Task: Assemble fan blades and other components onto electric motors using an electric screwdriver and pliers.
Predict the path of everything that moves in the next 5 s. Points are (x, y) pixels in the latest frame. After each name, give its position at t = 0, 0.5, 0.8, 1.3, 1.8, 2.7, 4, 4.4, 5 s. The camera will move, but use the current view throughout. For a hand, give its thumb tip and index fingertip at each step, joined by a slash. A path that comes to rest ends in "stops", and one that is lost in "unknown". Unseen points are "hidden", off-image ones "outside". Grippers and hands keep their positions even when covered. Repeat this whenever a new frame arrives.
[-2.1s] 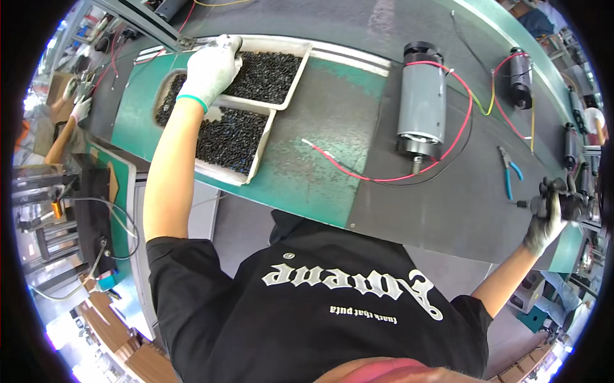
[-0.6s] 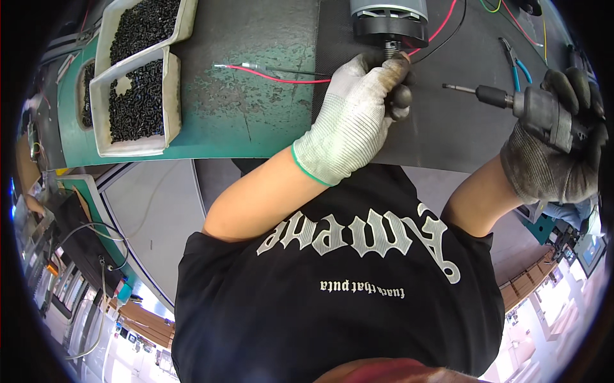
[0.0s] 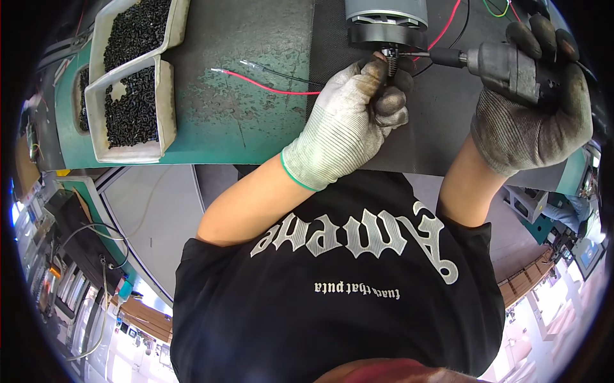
grey electric motor with wires: (387, 17) (396, 17) (395, 10) outside stops
electric screwdriver: (515, 73) (480, 69) (501, 87) (541, 118) (547, 144) (523, 224) (511, 201) (523, 209) (500, 195)
left hand: (375, 53)/(402, 63) (397, 57)/(408, 76) (402, 55)/(409, 76) (373, 83)/(355, 70) (120, 88)/(113, 83) (342, 140)/(362, 100) (385, 88)/(402, 130) (349, 83)/(382, 114) (402, 105)/(419, 127)
right hand: (546, 55)/(524, 18) (574, 100)/(555, 44) (557, 65)/(534, 23) (568, 107)/(565, 85) (557, 120)/(558, 100) (581, 149)/(586, 102) (569, 170)/(582, 138) (559, 159)/(575, 130) (551, 151)/(568, 128)

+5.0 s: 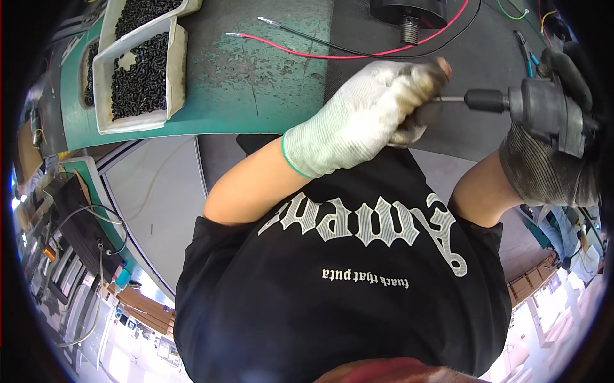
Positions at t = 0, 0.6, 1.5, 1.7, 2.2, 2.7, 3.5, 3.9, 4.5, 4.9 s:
grey electric motor with wires: (409, 10) outside outside stops
electric screwdriver: (549, 113) outside hidden hidden hidden hidden hidden hidden hidden hidden
blue-handled pliers: (529, 54) (529, 54) (529, 54) (529, 54) (529, 54) (526, 48) (552, 82) (507, 5) outside outside
left hand: (429, 65)/(444, 94) (415, 37)/(432, 48) (150, 63)/(159, 50) (82, 93)/(79, 90) (86, 80)/(82, 79) (85, 85)/(86, 84) (70, 84)/(73, 73) outside outside outside

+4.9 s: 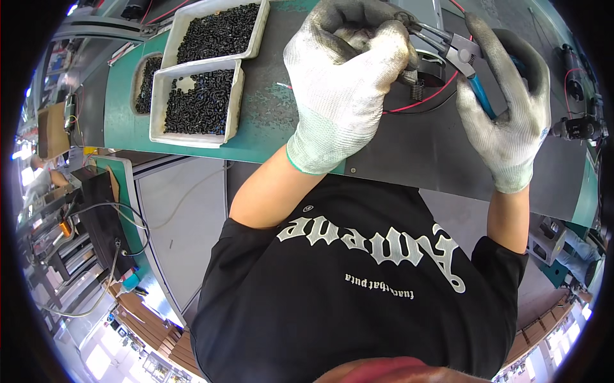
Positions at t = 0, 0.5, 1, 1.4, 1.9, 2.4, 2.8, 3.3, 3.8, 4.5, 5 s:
grey electric motor with wires: (425, 46) (425, 46) (434, 57) (491, 78) (497, 93) (510, 97) (552, 118) (514, 29) outside outside outside
blue-handled pliers: (464, 57) (512, 21) (528, 65) (566, 102) (537, 75) hidden hidden hidden (508, 63) stops
small black snap ring: (405, 20) (446, 34) (481, 51) (504, 65) (543, 93) hidden hidden hidden hidden hidden hidden
left hand: (398, 25)/(391, 15) outside outside (507, 149)/(525, 17) (549, 169)/(534, 40) (443, 63)/(429, 47) (453, 164)/(446, 154) (423, 103)/(420, 74) (295, 159)/(293, 151) (295, 140)/(290, 132) (301, 143)/(295, 138)
right hand: (463, 78)/(475, 26) (495, 16)/outside (518, 61)/(502, 36) (565, 110)/(556, 49) (531, 79)/(542, 60) (536, 115)/(515, 69) (594, 196)/(580, 86) (554, 33)/(529, 8) outside outside outside

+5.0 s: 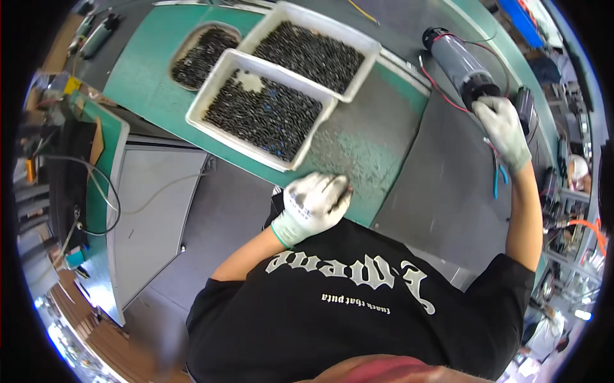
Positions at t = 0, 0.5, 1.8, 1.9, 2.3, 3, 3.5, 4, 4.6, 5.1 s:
grey electric motor with wires: (460, 67) (459, 130) (479, 155) (479, 155) (479, 155) (460, 156) (460, 157) (466, 140) (464, 135) (464, 135)
electric screwdriver: (551, 226) (551, 226) (530, 221) (524, 221) (502, 227) (501, 201) (496, 191) (525, 214) (502, 225) (504, 221)
left hand: (343, 189)/(343, 184) (334, 91)/(320, 85) (458, 179)/(466, 180) (456, 180)/(467, 183) (452, 202)/(450, 215) (450, 189)/(449, 189) (456, 191)/(452, 191) (456, 184)/(459, 198) (243, 71)/(227, 65) (249, 69)/(233, 60)
right hand: (476, 106)/(482, 116) (428, 181)/(426, 180) (560, 252)/(561, 227) (557, 247)/(558, 222) (540, 236)/(540, 214) (532, 199)/(526, 172) (523, 191)/(515, 167) (551, 224)/(550, 201) (519, 221)/(518, 209) (517, 217)/(516, 206)

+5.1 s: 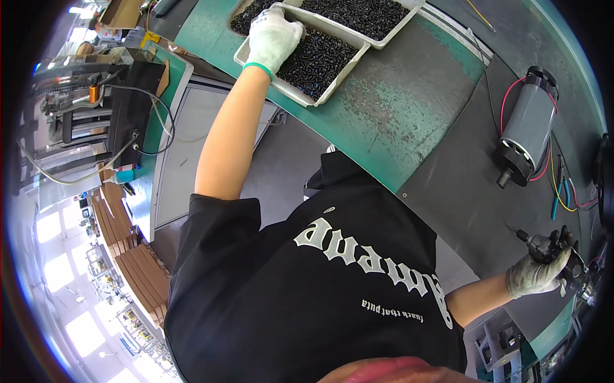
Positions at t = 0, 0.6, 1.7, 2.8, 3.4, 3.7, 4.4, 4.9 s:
grey electric motor with wires: (529, 124) (529, 124) (529, 124) (513, 147) (519, 148) (528, 141) (529, 131) (529, 131)
electric screwdriver: (552, 252) (549, 256) (556, 270) (559, 217) (556, 207) (565, 229) (593, 242) (593, 242)
blue-handled pliers: (561, 190) (561, 190) (561, 190) (561, 190) (561, 190) (561, 190) (561, 190) (578, 199)
left hand: (299, 22)/(285, 15) (289, 25)/(281, 16) (506, 192)/(503, 210) (499, 167)/(505, 186) (508, 176)/(506, 195) (511, 191)/(502, 204) (489, 202)/(486, 188) (242, 4)/(236, 2)

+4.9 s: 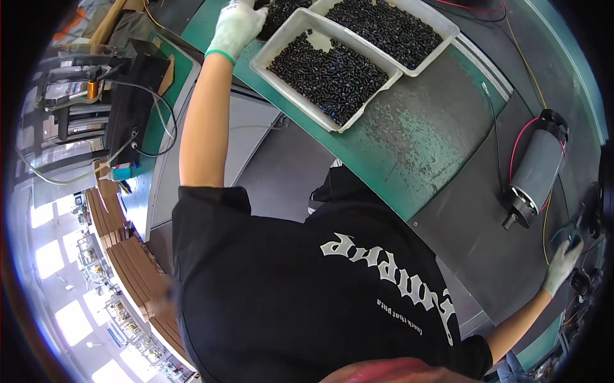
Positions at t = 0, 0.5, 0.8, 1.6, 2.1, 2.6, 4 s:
grey electric motor with wires: (537, 168) (537, 168) (537, 168) (537, 168) (537, 168) (537, 168) (549, 269)
blue-handled pliers: (573, 233) (570, 239) (560, 212) (559, 220) (571, 253) (557, 253) (565, 316)
small black snap ring: hidden hidden hidden hidden hidden (551, 202) (550, 262)
left hand: (264, 3)/(258, 0) (272, 4)/outside (265, 2)/outside outside outside (541, 185)/(550, 192) (520, 310)/(582, 285)
right hand: (568, 241)/(580, 238) (564, 245)/(571, 248) (555, 222)/(572, 222) (551, 220)/(564, 222) (557, 250)/(569, 248) (543, 251)/(570, 230) (549, 329)/(575, 286)

